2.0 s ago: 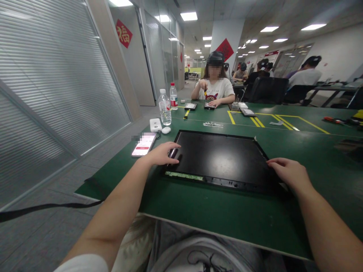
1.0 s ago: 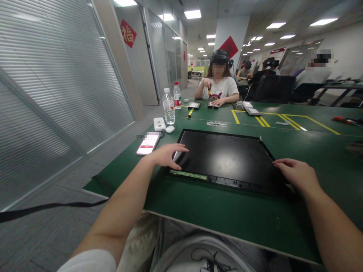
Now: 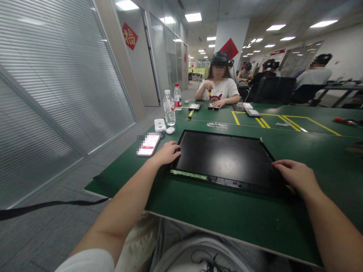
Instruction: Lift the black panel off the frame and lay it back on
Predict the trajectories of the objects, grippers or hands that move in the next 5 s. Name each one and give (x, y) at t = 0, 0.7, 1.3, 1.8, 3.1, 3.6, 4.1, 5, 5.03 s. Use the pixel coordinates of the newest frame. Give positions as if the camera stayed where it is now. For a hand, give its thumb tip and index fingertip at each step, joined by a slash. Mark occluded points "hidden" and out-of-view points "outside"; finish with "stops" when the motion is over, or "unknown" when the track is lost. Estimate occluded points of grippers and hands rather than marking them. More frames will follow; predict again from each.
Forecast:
flat black panel: (225, 158) (225, 158) (225, 158) (224, 155) (224, 155) (224, 155) (224, 154) (224, 150) (224, 150)
left hand: (180, 153)/(180, 148) (175, 153)/(182, 149) (177, 150)/(177, 149) (179, 144)/(181, 142) (186, 145)/(185, 141) (186, 148)/(186, 141) (186, 148)/(185, 140) (189, 146)/(187, 137) (189, 146)/(186, 136)

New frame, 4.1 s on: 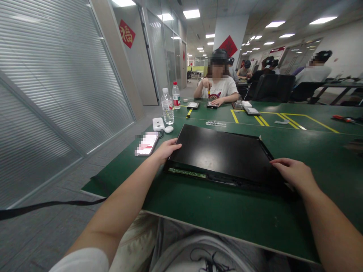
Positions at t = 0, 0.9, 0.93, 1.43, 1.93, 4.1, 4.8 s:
flat black panel: (222, 153) (222, 149) (222, 149) (226, 143) (238, 142) (329, 150) (321, 152)
left hand: (184, 147)/(184, 139) (187, 145)/(185, 136) (187, 145)/(185, 135) (185, 142)/(183, 129) (181, 140)/(182, 132) (183, 155)/(184, 151) (184, 155)/(184, 151)
right hand: (274, 163)/(270, 166) (274, 163)/(272, 165) (275, 163)/(272, 163) (275, 159)/(276, 159) (298, 156)/(297, 151) (313, 165)/(336, 168) (312, 166)/(320, 165)

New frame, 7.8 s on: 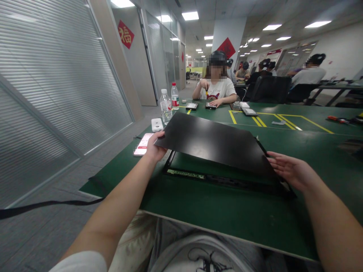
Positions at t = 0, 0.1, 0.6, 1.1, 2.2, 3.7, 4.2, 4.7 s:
flat black panel: (214, 141) (213, 141) (214, 142) (216, 144) (221, 148) stops
left hand: (165, 133)/(165, 130) (164, 133)/(166, 130) (167, 135)/(173, 127) (171, 137)/(177, 129) (176, 142)/(181, 135) (178, 144)/(181, 139) stops
right hand: (274, 161)/(268, 154) (273, 161)/(269, 153) (271, 160)/(270, 153) (273, 158)/(273, 155) (277, 158)/(275, 156) (276, 161)/(274, 159) (274, 161)/(273, 159) (269, 162)/(269, 158)

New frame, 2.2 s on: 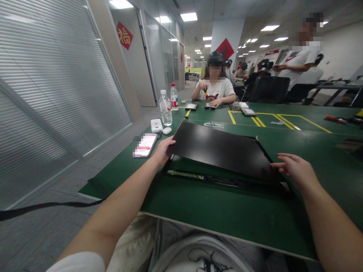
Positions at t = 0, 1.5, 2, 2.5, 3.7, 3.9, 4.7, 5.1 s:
right hand: (276, 158)/(274, 156) (275, 161)/(273, 159) (274, 161)/(272, 159) (268, 162)/(268, 158) (272, 162)/(269, 164) stops

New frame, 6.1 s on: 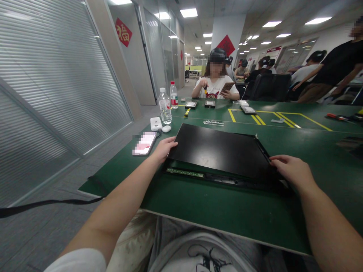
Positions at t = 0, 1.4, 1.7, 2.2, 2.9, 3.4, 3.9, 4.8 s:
left hand: (180, 145)/(180, 138) (181, 143)/(181, 138) (179, 146)/(181, 144) (177, 150)/(179, 150) (177, 152)/(178, 149) (182, 164)/(184, 151) (178, 169)/(185, 154) (179, 165)/(183, 151)

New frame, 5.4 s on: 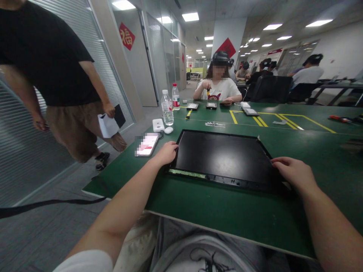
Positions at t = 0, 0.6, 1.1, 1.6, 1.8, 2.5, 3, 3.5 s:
left hand: (174, 150)/(180, 149) (174, 151)/(180, 149) (174, 151)/(180, 149) (174, 150)/(174, 147) (174, 150)/(176, 150) (179, 146)/(179, 141) (181, 142)/(181, 139) (183, 148)/(181, 141)

